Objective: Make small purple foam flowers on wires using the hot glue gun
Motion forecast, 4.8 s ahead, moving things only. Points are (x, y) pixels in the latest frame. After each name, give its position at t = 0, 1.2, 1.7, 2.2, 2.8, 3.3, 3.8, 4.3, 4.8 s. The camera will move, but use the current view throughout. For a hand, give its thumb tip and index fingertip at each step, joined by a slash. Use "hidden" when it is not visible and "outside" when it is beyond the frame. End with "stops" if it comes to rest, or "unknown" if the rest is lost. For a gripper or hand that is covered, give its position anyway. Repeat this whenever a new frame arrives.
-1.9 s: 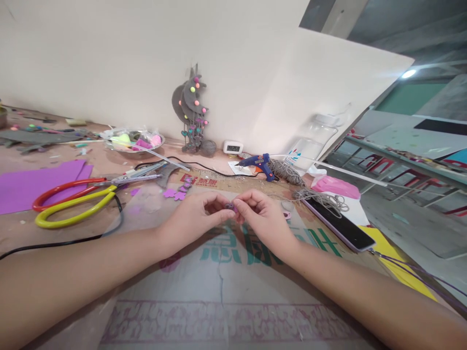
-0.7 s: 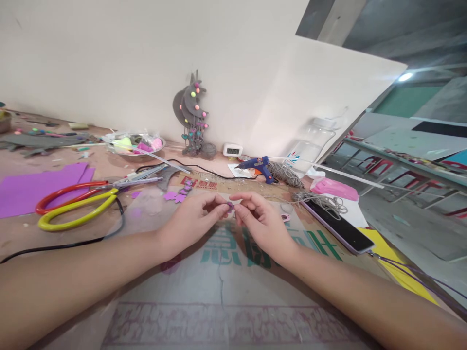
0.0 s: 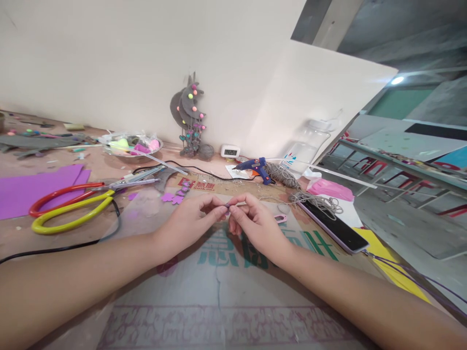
left hand: (227, 208)/(229, 218) (224, 206)/(226, 215) (223, 202)/(226, 212) (224, 207)/(224, 209) stops
right hand: (231, 207)/(230, 208) (231, 208)/(229, 217) (231, 208)/(230, 217) (235, 202)/(228, 210) (248, 196)/(242, 191) (247, 199)/(240, 193) (245, 200)/(239, 195) (261, 196)/(243, 215) (251, 192)/(246, 208)

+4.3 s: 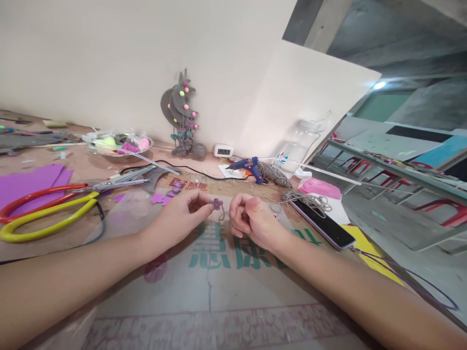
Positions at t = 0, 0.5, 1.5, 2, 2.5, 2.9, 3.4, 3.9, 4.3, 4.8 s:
right hand: (253, 196)/(235, 215) (243, 191)/(238, 208) (223, 206)/(225, 216) (218, 216)/(223, 221) (226, 207)/(223, 215) (224, 209)/(223, 219) (223, 211)/(222, 219) (222, 212)/(221, 220) (223, 209)/(224, 219) (229, 201)/(229, 218)

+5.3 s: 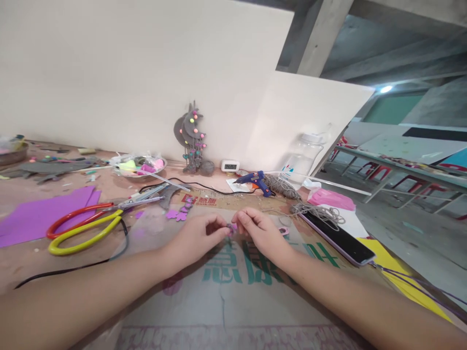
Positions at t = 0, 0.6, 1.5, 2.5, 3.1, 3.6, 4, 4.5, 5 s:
small purple foam flower on a string stem: (232, 227) (229, 228) (229, 221) (224, 218) stops
blue hot glue gun: (255, 180) (255, 180) (255, 178) (269, 202) (266, 224) (261, 229) stops
left hand: (229, 230)/(228, 236) (229, 228)/(226, 234) (226, 221)/(225, 230) (225, 216)/(217, 221) stops
right hand: (238, 214)/(236, 224) (255, 201)/(251, 200) (260, 189)/(261, 180) (259, 211)/(257, 212) (257, 233)/(259, 232) (252, 237)/(260, 238) stops

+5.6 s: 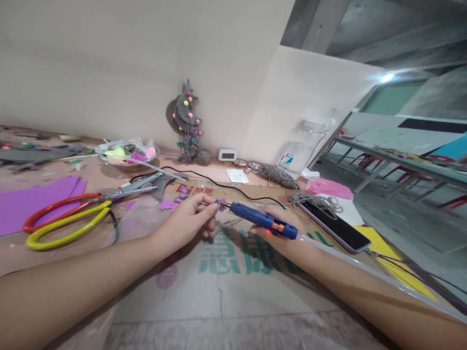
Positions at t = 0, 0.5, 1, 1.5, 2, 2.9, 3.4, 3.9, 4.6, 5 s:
small purple foam flower on a string stem: (221, 204) (223, 206) (224, 207) (224, 207) (221, 203) (226, 207) (228, 212) (226, 215) (229, 209) (229, 210)
blue hot glue gun: (261, 220) (287, 169) (250, 167) stops
left hand: (221, 204)/(216, 209) (223, 205)/(218, 212) (224, 206)/(219, 214) (224, 207)/(219, 215) (219, 204)/(217, 210) (223, 209)/(222, 214) (226, 215)/(227, 214) (224, 215)/(222, 219) (211, 193)/(213, 200) (221, 206)/(217, 210)
right hand: (249, 228)/(259, 227) (279, 179)/(269, 189) (249, 171)/(253, 174) (259, 179)/(264, 180) (220, 220)/(233, 213) (233, 209)/(233, 213) (230, 213)/(228, 218) (228, 217)/(227, 222) (232, 208)/(230, 214) (232, 209)/(231, 214)

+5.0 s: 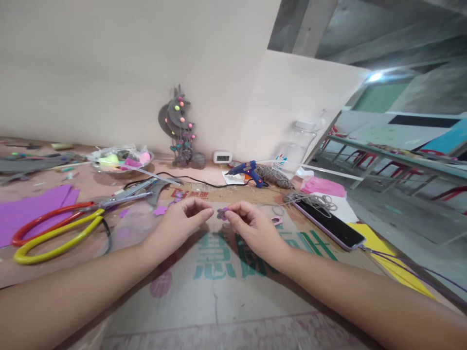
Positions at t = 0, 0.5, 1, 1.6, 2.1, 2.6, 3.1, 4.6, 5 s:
blue hot glue gun: (248, 169) (248, 169) (248, 169) (248, 169) (248, 169) (248, 169) (246, 170) (256, 215) (255, 217)
left hand: (215, 209)/(211, 213) (209, 201)/(208, 219) (217, 218)/(221, 220) (215, 211)/(214, 220) (215, 211)/(213, 215) (217, 213)/(214, 216) (216, 212)/(216, 215) (214, 213)/(210, 217) (214, 213)/(209, 217)
right hand: (226, 212)/(225, 217) (226, 212)/(224, 218) (226, 211)/(224, 217) (224, 213)/(221, 216) (228, 207)/(226, 206) (263, 180)/(264, 174) (245, 177)/(248, 175) (245, 225)/(251, 226) unknown

